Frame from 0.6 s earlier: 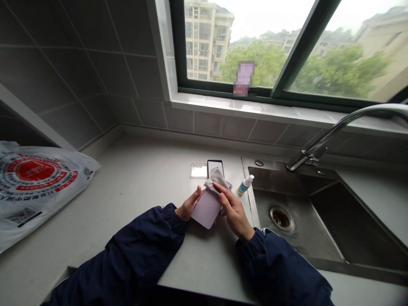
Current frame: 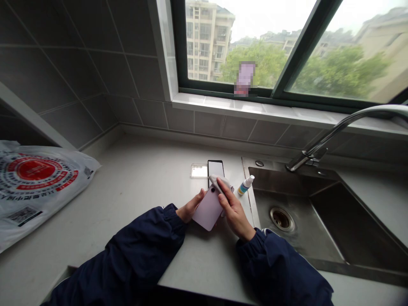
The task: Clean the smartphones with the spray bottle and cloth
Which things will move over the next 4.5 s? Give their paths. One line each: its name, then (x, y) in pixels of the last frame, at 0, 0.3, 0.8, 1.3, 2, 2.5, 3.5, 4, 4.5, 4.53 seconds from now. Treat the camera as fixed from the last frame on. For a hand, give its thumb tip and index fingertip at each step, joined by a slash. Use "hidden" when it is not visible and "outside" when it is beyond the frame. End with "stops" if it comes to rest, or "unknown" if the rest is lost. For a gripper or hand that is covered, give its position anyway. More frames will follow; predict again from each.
lilac smartphone: (210, 207) (210, 207) (206, 195) (204, 194) (201, 187) (198, 185) (194, 176) (194, 176) (192, 170) (192, 170)
white cleaning cloth: (219, 183) (219, 183) (208, 188) (220, 179) (208, 188) (205, 192) (200, 208) (199, 214) (197, 219) (197, 219)
left hand: (203, 189)/(223, 197) (204, 189)/(223, 196) (196, 180)/(215, 183) (192, 177)/(214, 183) (190, 174)/(208, 176) (185, 172)/(206, 175) (189, 171)/(198, 172) (197, 175)/(193, 168) stops
right hand: (220, 195)/(218, 179) (218, 196)/(218, 178) (212, 205)/(206, 191) (217, 202)/(220, 181) (207, 216)/(209, 190) (208, 215)/(202, 198) (213, 211)/(203, 205) (210, 213)/(200, 209) (208, 216)/(198, 213) (208, 216)/(198, 213)

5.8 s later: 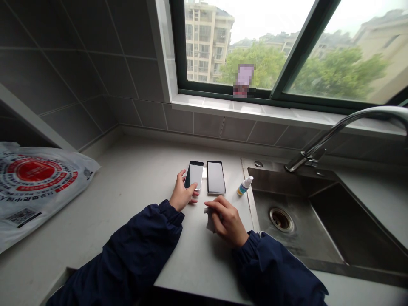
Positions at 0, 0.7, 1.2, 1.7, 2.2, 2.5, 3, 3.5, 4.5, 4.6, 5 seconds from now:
black smartphone: (216, 177) (216, 177) (215, 177) (215, 176) (214, 177) (215, 178) (215, 176) (201, 186) (201, 191) (204, 194) (203, 196)
white cleaning cloth: (210, 218) (218, 205) (218, 204) (217, 207) (217, 205) (217, 202) (219, 205) (211, 220) (221, 187) (223, 184) (210, 179)
left hand: (198, 182)/(186, 170) (205, 187)/(191, 172) (204, 187)/(191, 173) (203, 185)/(191, 171) (202, 185)/(191, 172) (200, 184)/(192, 173) (198, 180)/(200, 176) (191, 173)/(210, 178) (196, 179)/(213, 186) (199, 181)/(217, 191) (200, 183)/(213, 185)
right hand: (214, 210)/(205, 204) (214, 200)/(221, 185) (213, 193)/(225, 178) (214, 188)/(225, 175) (217, 184)/(224, 171) (222, 182)/(224, 173) (223, 183)/(224, 173) (208, 195)/(206, 185) (225, 185)/(231, 175) (225, 186)/(231, 175) (210, 200)/(207, 185)

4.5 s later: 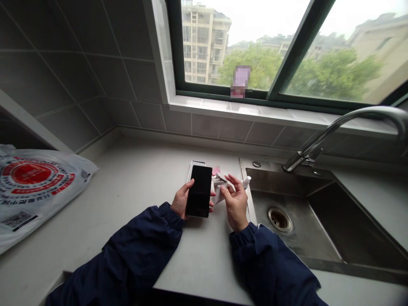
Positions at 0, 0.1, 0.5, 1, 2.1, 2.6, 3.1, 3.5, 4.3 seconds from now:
black smartphone: (199, 191) (202, 195) (201, 196) (201, 195) (204, 197) (203, 197) (201, 198) stops
white cleaning cloth: (219, 188) (221, 184) (208, 179) (203, 181) (210, 192) (233, 180) (203, 190) (207, 182) (206, 188)
left hand: (194, 180)/(212, 186) (197, 182)/(215, 192) (199, 184)/(212, 185) (202, 185)/(212, 186) (206, 188)/(214, 196) (197, 181)/(216, 191) (192, 179)/(209, 182) stops
right hand: (223, 186)/(229, 176) (223, 186)/(229, 175) (208, 200)/(205, 185) (210, 202)/(202, 192) (217, 189)/(219, 192) (228, 188)/(230, 190) (202, 206)/(198, 188) (202, 202)/(205, 181) (198, 208)/(197, 187)

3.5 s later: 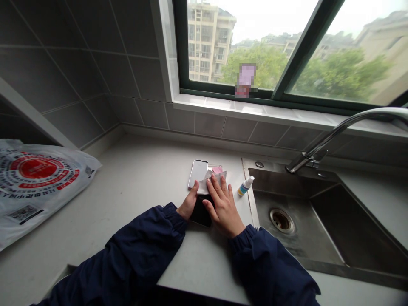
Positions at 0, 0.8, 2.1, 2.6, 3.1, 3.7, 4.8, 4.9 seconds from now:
right hand: (205, 201)/(208, 180) (200, 207)/(200, 186) (206, 201)/(206, 182) (202, 207)/(200, 187) unknown

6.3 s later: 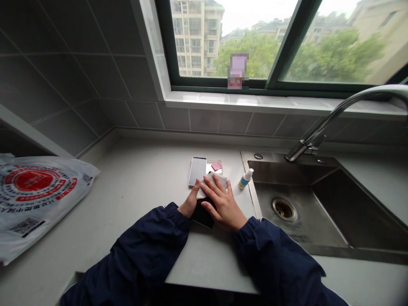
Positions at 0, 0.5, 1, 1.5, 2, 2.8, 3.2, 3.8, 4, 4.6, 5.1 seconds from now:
black smartphone: (206, 201) (202, 190) (205, 199) (199, 187) (198, 186) (209, 204) (206, 199) (205, 195) (205, 194) (206, 192) (204, 196)
white cleaning cloth: (211, 186) (203, 192) (210, 180) (204, 194) (201, 197) (211, 180) (210, 182) (208, 185) (208, 185) (201, 196) (207, 184)
left hand: (199, 179)/(215, 179) (190, 172)/(212, 177) (196, 175)/(214, 174) (186, 171)/(210, 173) (181, 172)/(207, 174) (200, 181)/(218, 178) (198, 177)/(214, 175) (196, 176)/(212, 176) (195, 176)/(211, 176) (193, 174)/(213, 179) (194, 174)/(210, 173)
right hand: (203, 203)/(200, 183) (205, 205)/(197, 192) (212, 193)/(208, 177) (206, 206)/(198, 195) (196, 224)/(189, 208) (210, 194)/(211, 174) (207, 198)/(206, 177) (204, 201)/(202, 182) (204, 201)/(202, 181) (199, 212)/(192, 195) (206, 198)/(202, 181)

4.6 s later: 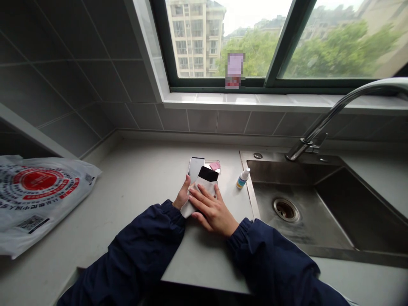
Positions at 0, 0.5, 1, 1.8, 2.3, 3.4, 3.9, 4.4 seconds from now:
black smartphone: (203, 191) (201, 195) (204, 192) (201, 198) (201, 191) (199, 186) (205, 202) (206, 204)
white cleaning cloth: (198, 196) (204, 183) (200, 192) (208, 182) (204, 187) (200, 194) (211, 178) (209, 181)
left hand: (190, 174)/(211, 178) (192, 174)/(208, 172) (190, 174)/(209, 177) (194, 176)/(210, 176) (191, 173)/(208, 175) (182, 174)/(203, 172) (199, 182)/(212, 178) (201, 187)/(213, 184)
right hand: (196, 211)/(189, 194) (203, 198)/(199, 180) (200, 205)/(193, 191) (206, 196)/(202, 180) (205, 199)/(198, 189) (196, 210)/(190, 202) (210, 191)/(213, 171) (213, 190)/(212, 172)

